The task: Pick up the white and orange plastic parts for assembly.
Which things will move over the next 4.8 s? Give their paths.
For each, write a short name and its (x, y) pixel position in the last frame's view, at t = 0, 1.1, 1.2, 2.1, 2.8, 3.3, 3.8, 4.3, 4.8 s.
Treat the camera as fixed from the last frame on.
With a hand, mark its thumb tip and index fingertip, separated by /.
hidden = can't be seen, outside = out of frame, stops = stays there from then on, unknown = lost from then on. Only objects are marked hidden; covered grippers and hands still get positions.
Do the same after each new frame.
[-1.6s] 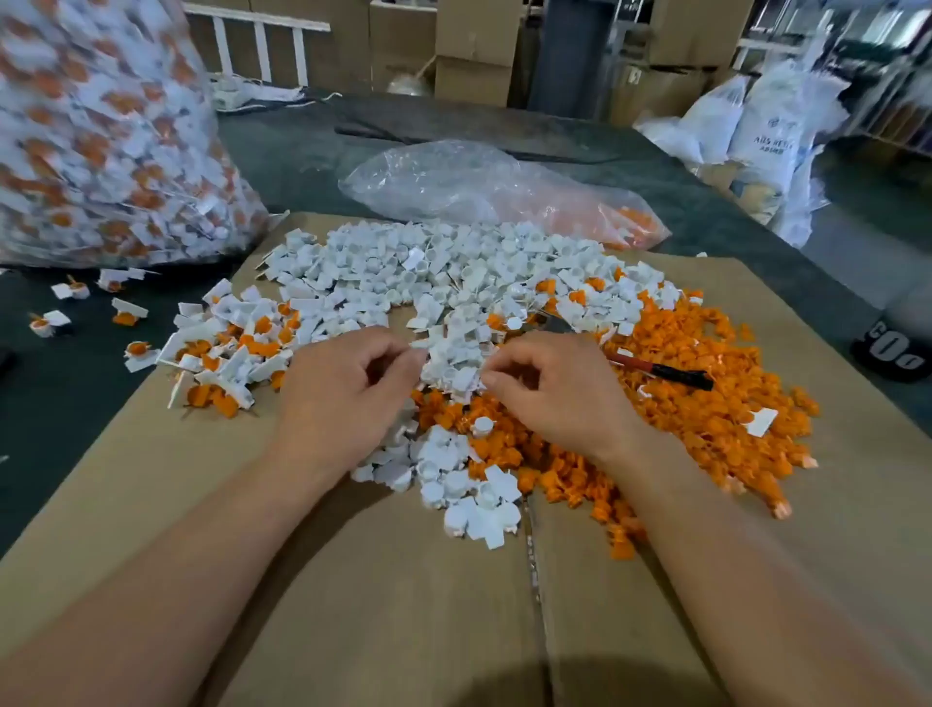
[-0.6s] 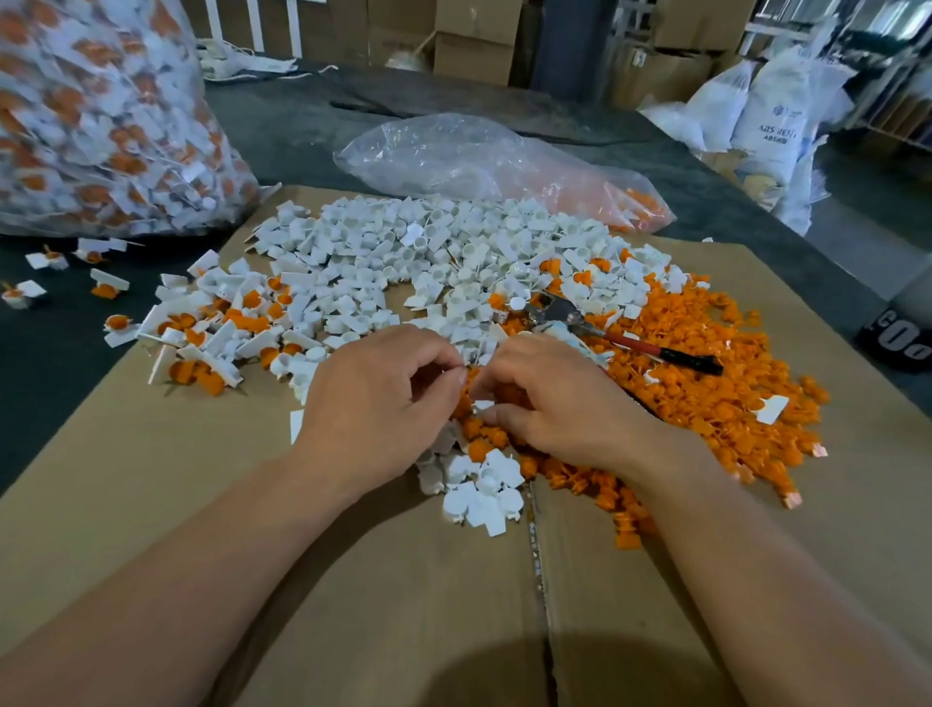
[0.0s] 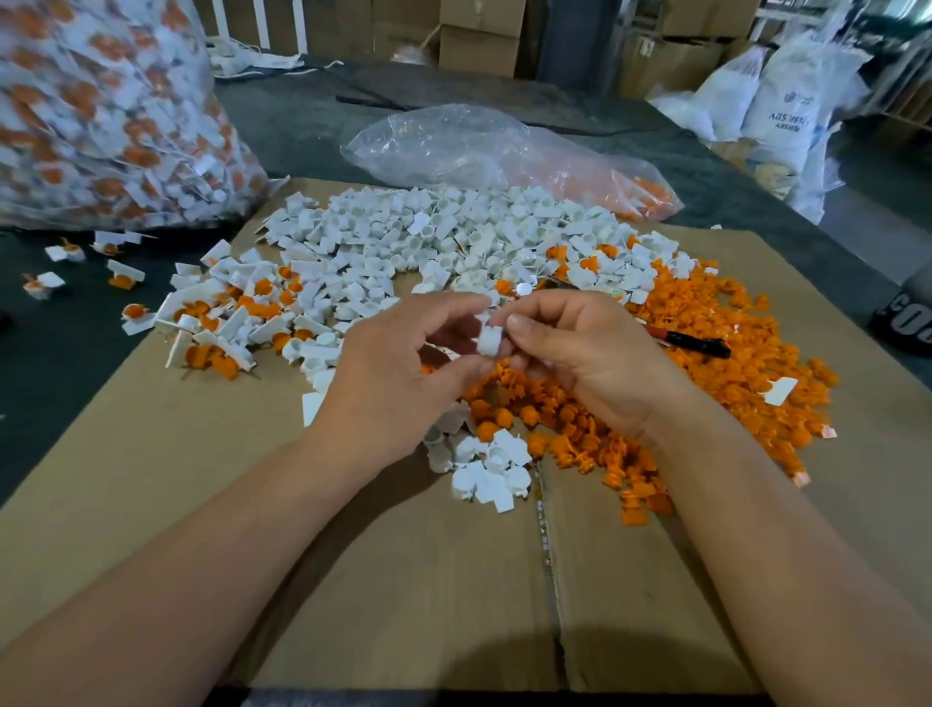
white plastic part: (489, 340) (467, 327) (466, 327) (481, 318) (483, 310) (492, 314) (496, 312) (498, 315) (473, 307)
orange plastic part: hidden hidden (500, 387) (509, 310) (506, 321) (512, 319) (517, 314) (509, 322) (490, 319)
left hand: (496, 361)/(501, 292) (465, 331)/(463, 313) (465, 331)/(463, 313) (486, 334)/(477, 329) (492, 326)/(484, 320) (502, 328)/(505, 314) (502, 329)/(507, 311) (506, 328)/(517, 314) (476, 328)/(480, 312)
right hand: (498, 323)/(487, 329) (501, 390)/(478, 380) (498, 381)/(478, 360) (506, 314)/(487, 281) (494, 324)/(497, 290) (508, 315)/(501, 296) (507, 315)/(515, 302) (502, 321)/(501, 326) (484, 335)/(485, 282)

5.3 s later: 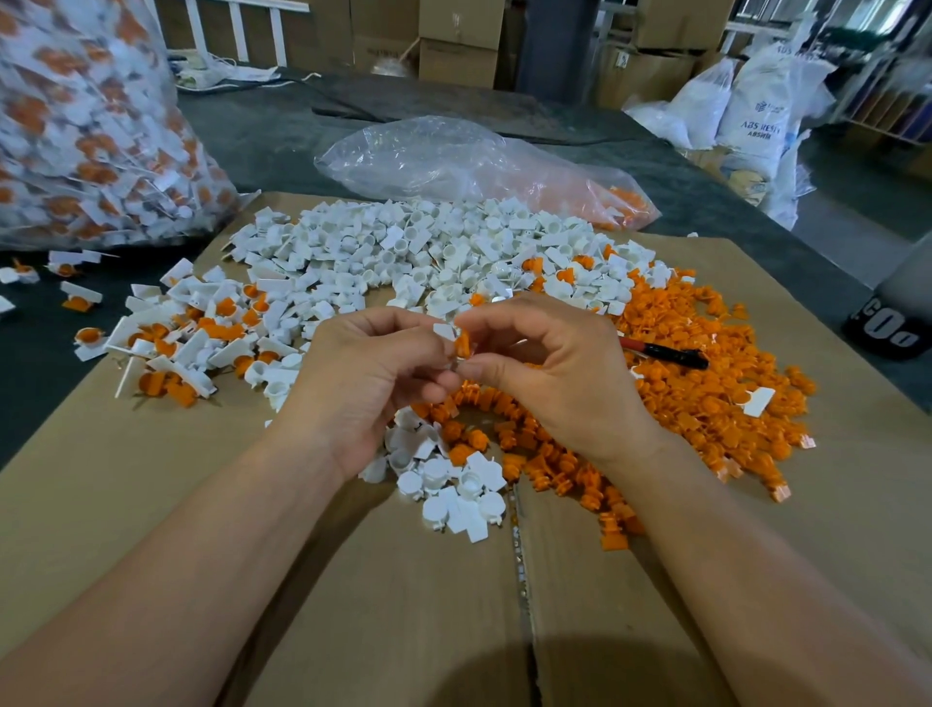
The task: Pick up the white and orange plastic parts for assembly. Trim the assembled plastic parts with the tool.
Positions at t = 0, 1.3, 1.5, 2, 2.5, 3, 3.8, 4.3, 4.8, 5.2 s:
red-handled cutting pliers: (638, 347) (638, 347) (638, 347) (638, 347) (564, 340) (575, 325) (514, 297) (490, 317) (485, 327) (471, 327)
white plastic part: (446, 332) (452, 328) (453, 327) (449, 327) (436, 320) (429, 314) (394, 281) (390, 281) (388, 291) (382, 286)
orange plastic part: (463, 344) (473, 342) (473, 342) (470, 342) (456, 331) (446, 320) (414, 282) (410, 280) (408, 289) (400, 286)
left hand: (452, 360)/(452, 343) (469, 354)/(458, 335) (472, 350)/(460, 334) (467, 350)/(456, 336) (455, 341)/(438, 321) (443, 332)/(435, 318) (414, 292)/(401, 284) (408, 287)/(398, 280) (407, 297)/(403, 293) (399, 293)/(398, 288)
right hand: (454, 359)/(451, 309) (462, 354)/(457, 298) (463, 355)/(461, 292) (463, 354)/(455, 315) (559, 393)/(589, 319) (601, 366)/(614, 284) (509, 328)/(525, 273) (490, 348)/(507, 320) (483, 362)/(523, 367) (467, 363)/(493, 364)

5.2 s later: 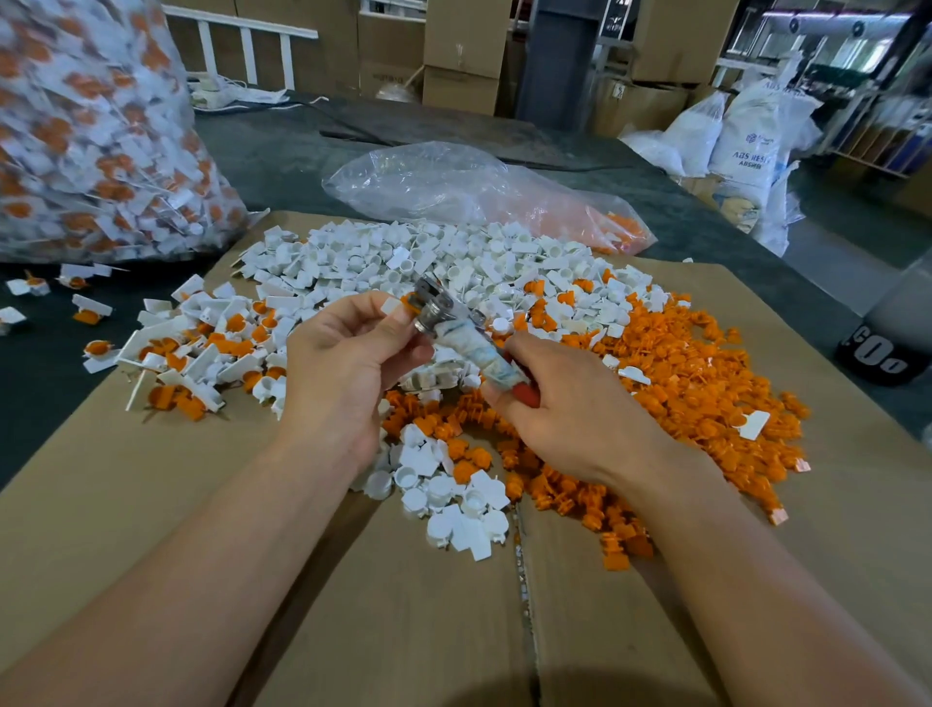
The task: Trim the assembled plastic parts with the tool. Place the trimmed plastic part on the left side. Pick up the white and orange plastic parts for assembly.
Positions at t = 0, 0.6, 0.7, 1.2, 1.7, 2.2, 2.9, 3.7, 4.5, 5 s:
red-handled cutting pliers: (478, 347) (467, 355) (466, 353) (558, 318) (567, 350) (570, 358) (637, 380) stops
white plastic part: (392, 306) (385, 317) (385, 316) (246, 279) hidden hidden hidden hidden hidden hidden
orange plastic part: (409, 306) (401, 317) (401, 316) (256, 271) hidden hidden hidden hidden hidden hidden
white plastic part: hidden hidden hidden hidden hidden (430, 376) (432, 347) (442, 349) (462, 362) (464, 341)
left hand: (408, 312)/(408, 308) (404, 333)/(404, 321) (404, 331)/(404, 319) (278, 272)/(295, 276) (259, 279)/(283, 276) (471, 378)/(445, 360) (422, 326)/(433, 335) (450, 364)/(450, 345) (470, 360)/(485, 344) (470, 353)/(472, 339)
right hand: (472, 382)/(497, 383) (471, 393)/(489, 384) (471, 391)/(493, 384) (547, 356)/(574, 313) (541, 384)/(586, 325) (553, 341)/(585, 310) (456, 418)/(461, 391) (490, 356)/(498, 358) (475, 368)/(492, 385) (473, 351)/(478, 341)

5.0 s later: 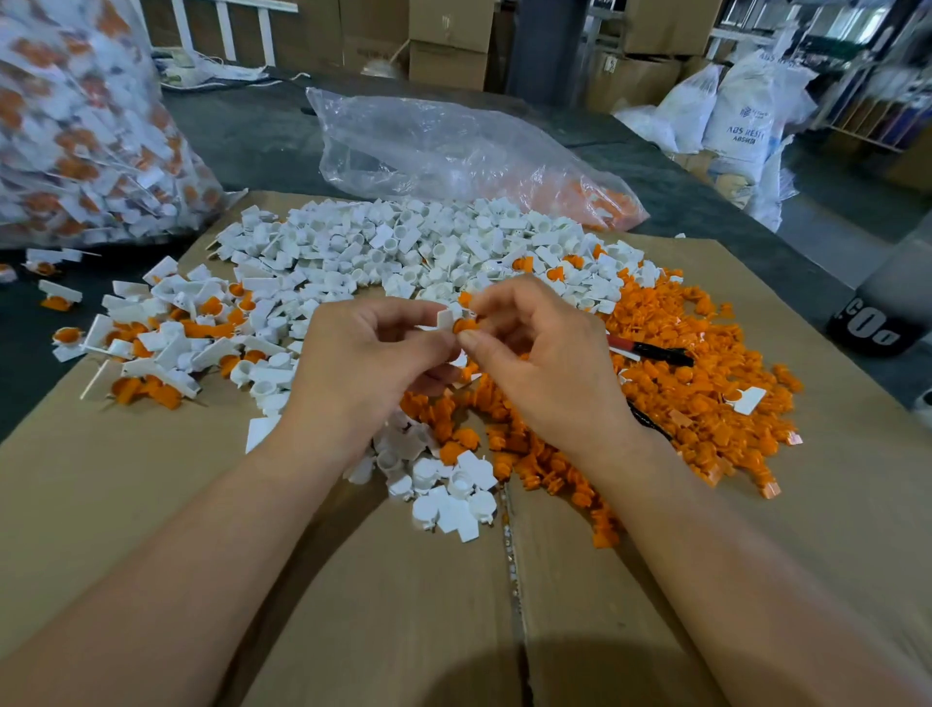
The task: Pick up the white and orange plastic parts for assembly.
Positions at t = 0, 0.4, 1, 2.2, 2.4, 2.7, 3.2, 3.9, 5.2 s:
red-handled cutting pliers: (623, 346) (623, 346) (623, 346) (623, 346) (623, 346) (623, 346) (623, 346) (623, 346) (567, 304)
white plastic part: (447, 318) (437, 330) (434, 329) (429, 339) (433, 340) (435, 331) (435, 330) (440, 331) (401, 298)
orange plastic part: (465, 325) (455, 337) (456, 341) (444, 334) (447, 337) (456, 345) (456, 343) (461, 344) (423, 302)
left hand: (454, 330)/(456, 316) (449, 356)/(460, 344) (447, 359)/(451, 361) (450, 356)/(446, 353) (447, 357)/(447, 356) (459, 354)/(454, 349) (452, 356)/(452, 350) (452, 338)/(458, 324) (421, 313)/(425, 310)
right hand: (457, 329)/(462, 318) (456, 334)/(448, 313) (452, 352)/(442, 293) (446, 365)/(444, 286) (446, 361)/(446, 289) (446, 358)/(440, 305) (450, 357)/(443, 294) (445, 358)/(452, 312) (593, 353)/(612, 286)

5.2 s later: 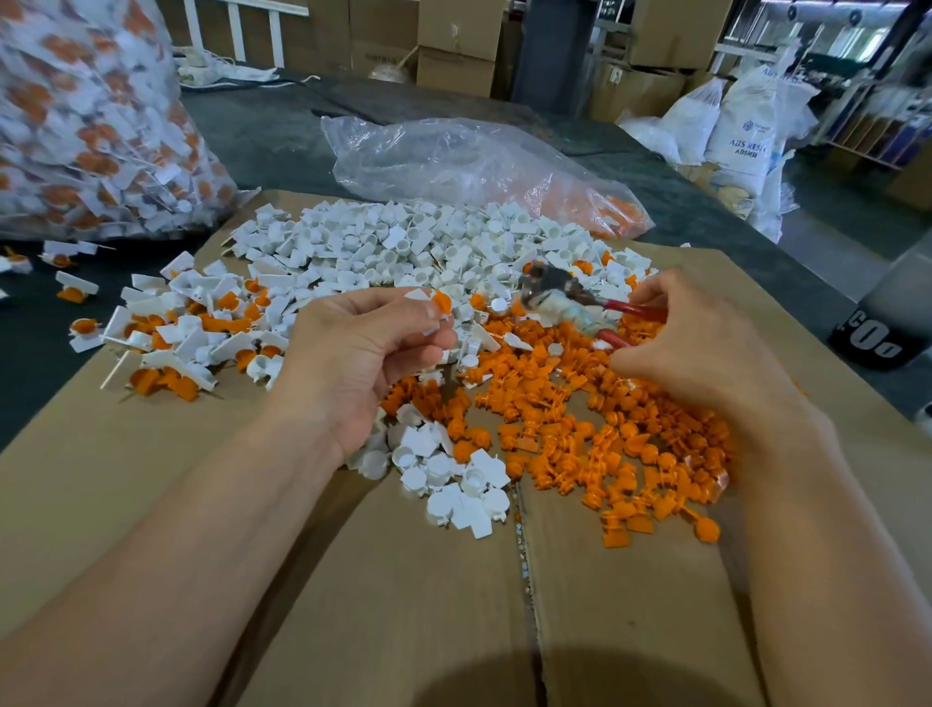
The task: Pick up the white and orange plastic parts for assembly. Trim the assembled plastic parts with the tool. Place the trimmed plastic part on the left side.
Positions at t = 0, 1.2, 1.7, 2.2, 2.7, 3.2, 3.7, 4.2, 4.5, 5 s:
red-handled cutting pliers: (580, 308) (498, 317) (494, 323) (490, 326) (480, 331) (474, 331) (558, 297) (579, 324) (581, 328) (585, 329)
white plastic part: (419, 297) (393, 283) (392, 289) (394, 293) (390, 298) (387, 298) (318, 268) (78, 343) stops
orange plastic part: (441, 302) (413, 281) (410, 285) (412, 291) (406, 298) (403, 298) (310, 255) (63, 338) stops
left hand: (438, 312)/(442, 309) (422, 294)/(420, 271) (417, 298)/(418, 282) (415, 300)/(416, 288) (407, 307)/(411, 296) (405, 311)/(406, 298) (324, 266)/(339, 264) (218, 278)/(243, 258) (375, 302)/(377, 292) (398, 340)/(402, 332)
right hand: (603, 357)/(622, 292) (497, 349)/(510, 299) (496, 353)/(514, 331) (487, 364)/(505, 353) (481, 368)/(503, 356) (482, 368)/(506, 356) (544, 333)/(580, 283) (562, 354)/(613, 313) (557, 357)/(607, 326) (563, 322)/(597, 294)

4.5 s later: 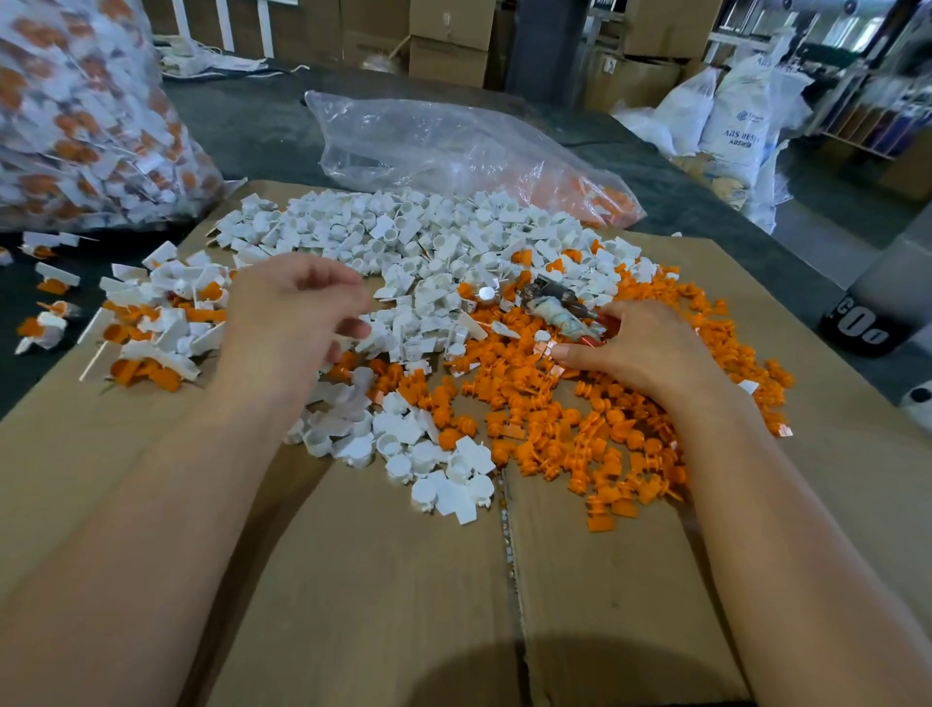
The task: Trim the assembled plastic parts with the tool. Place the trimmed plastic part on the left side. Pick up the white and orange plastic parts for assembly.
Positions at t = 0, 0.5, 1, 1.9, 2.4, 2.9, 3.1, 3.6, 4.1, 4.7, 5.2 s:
red-handled cutting pliers: (568, 315) (572, 316) (625, 335) stops
white plastic part: hidden (388, 327) (377, 295) (430, 328) (443, 315) (446, 320) (454, 327) (450, 319) (460, 333) (448, 321) (431, 317)
orange plastic part: hidden hidden hidden (475, 321) (472, 319) (476, 320) (473, 326) (467, 322) (472, 334) (463, 324) (451, 329)
left hand: (360, 290)/(361, 279) (384, 329)/(388, 321) (373, 279)/(384, 285) (421, 333)/(433, 320) (449, 350)/(459, 289) (456, 355)/(465, 301) (467, 361)/(471, 309) (465, 350)/(470, 297) (472, 362)/(485, 305) (462, 338)/(467, 309) (450, 347)/(446, 317)
right hand: (545, 345)/(596, 314) (550, 310)/(585, 282) (457, 384)/(456, 360) (469, 325)/(468, 313) (455, 326)/(464, 311) (459, 324)/(466, 308) (461, 329)/(465, 313) (462, 327)/(450, 304) (466, 333)/(469, 319) (458, 329)/(451, 314) (439, 341)/(437, 282)

